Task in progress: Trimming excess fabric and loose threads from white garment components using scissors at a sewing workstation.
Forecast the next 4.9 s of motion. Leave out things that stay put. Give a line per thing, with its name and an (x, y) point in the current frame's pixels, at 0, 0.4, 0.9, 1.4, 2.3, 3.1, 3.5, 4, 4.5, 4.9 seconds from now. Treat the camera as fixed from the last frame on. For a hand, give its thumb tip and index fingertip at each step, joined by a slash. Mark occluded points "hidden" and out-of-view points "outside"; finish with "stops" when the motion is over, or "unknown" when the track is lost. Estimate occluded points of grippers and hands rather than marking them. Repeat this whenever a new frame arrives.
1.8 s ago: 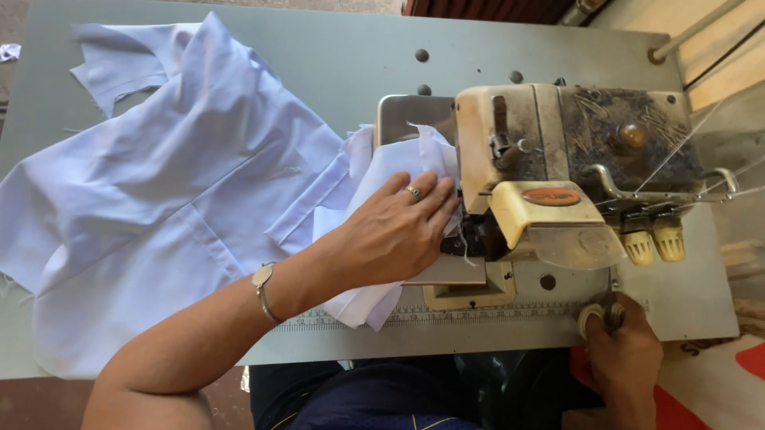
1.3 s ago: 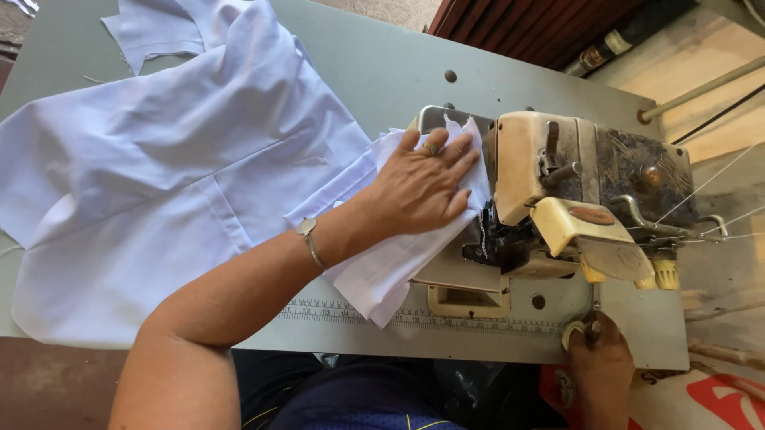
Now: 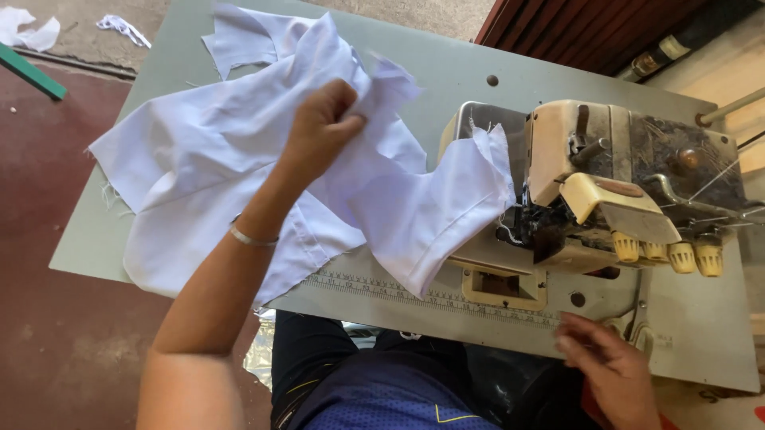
white shirt garment: (281, 167) (323, 178) (317, 178) (318, 180) (336, 184) (360, 176) (353, 177) (357, 175) (362, 174) (354, 174)
left hand: (356, 125)/(347, 120) (489, 345)/(476, 338) (490, 357)/(455, 337) (468, 311)/(468, 328) (510, 266)/(525, 238) (539, 264)/(546, 247) (513, 273)/(532, 258) (511, 266)/(529, 254) (524, 246)/(531, 243) (515, 320)/(539, 271)
right hand: (565, 343)/(564, 317) (524, 314)/(492, 300) (485, 322)/(476, 318) (504, 336)/(500, 302) (519, 317)/(513, 296) (522, 312)/(518, 289) (518, 315)/(513, 292) (514, 313)/(510, 290) (516, 304)/(514, 280) (518, 300)/(518, 277)

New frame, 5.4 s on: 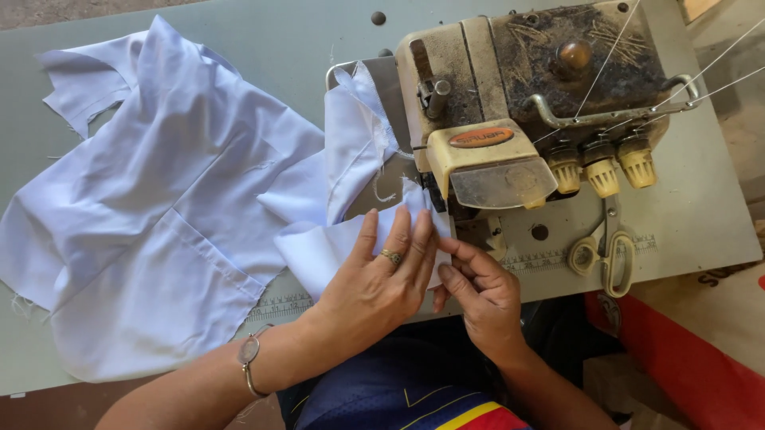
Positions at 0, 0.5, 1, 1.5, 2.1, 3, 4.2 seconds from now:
white shirt garment: (213, 209) (214, 208) (216, 203) (218, 205) (217, 204) (205, 203) (171, 216)
cream-handled scissors: (607, 241) (607, 241) (607, 241) (607, 241) (607, 241) (601, 241) (475, 292)
left hand: (425, 264)/(432, 229) (425, 262)/(430, 218) (432, 271)/(445, 237) (426, 261)/(444, 228) (417, 253)/(435, 224) (393, 210)/(414, 187) (336, 200)/(351, 173)
right hand: (443, 272)/(440, 240) (443, 266)/(440, 237) (450, 250)/(449, 224) (452, 252)/(451, 229) (451, 246)/(449, 220) (592, 263)/(608, 243) (495, 326)/(473, 276)

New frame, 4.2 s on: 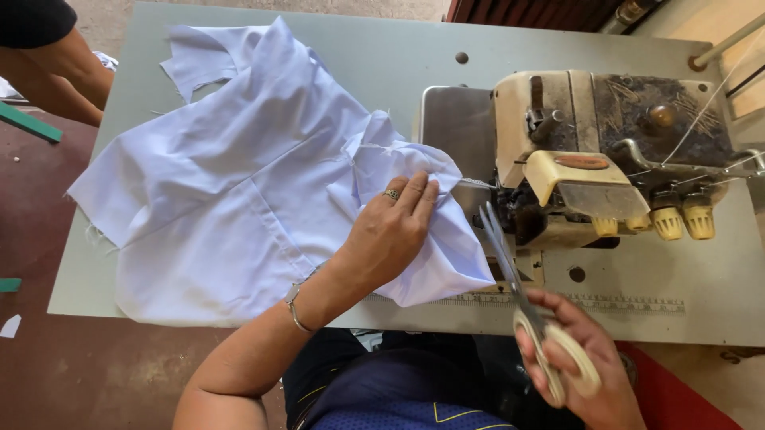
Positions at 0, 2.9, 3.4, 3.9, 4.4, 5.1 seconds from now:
white shirt garment: (275, 185) (282, 124) (276, 208) (262, 203) (250, 225) (246, 214)
cream-handled scissors: (526, 311) (637, 299) stops
left hand: (415, 202)/(434, 182) outside (149, 278)/(162, 261) (334, 133)/(317, 133) (261, 204)/(260, 187) (273, 208)/(277, 176)
right hand: (543, 344)/(523, 297) (385, 213)/(405, 157) (355, 291)/(345, 274) (358, 307)/(351, 288) (359, 340)/(339, 315) (372, 300)/(361, 276)

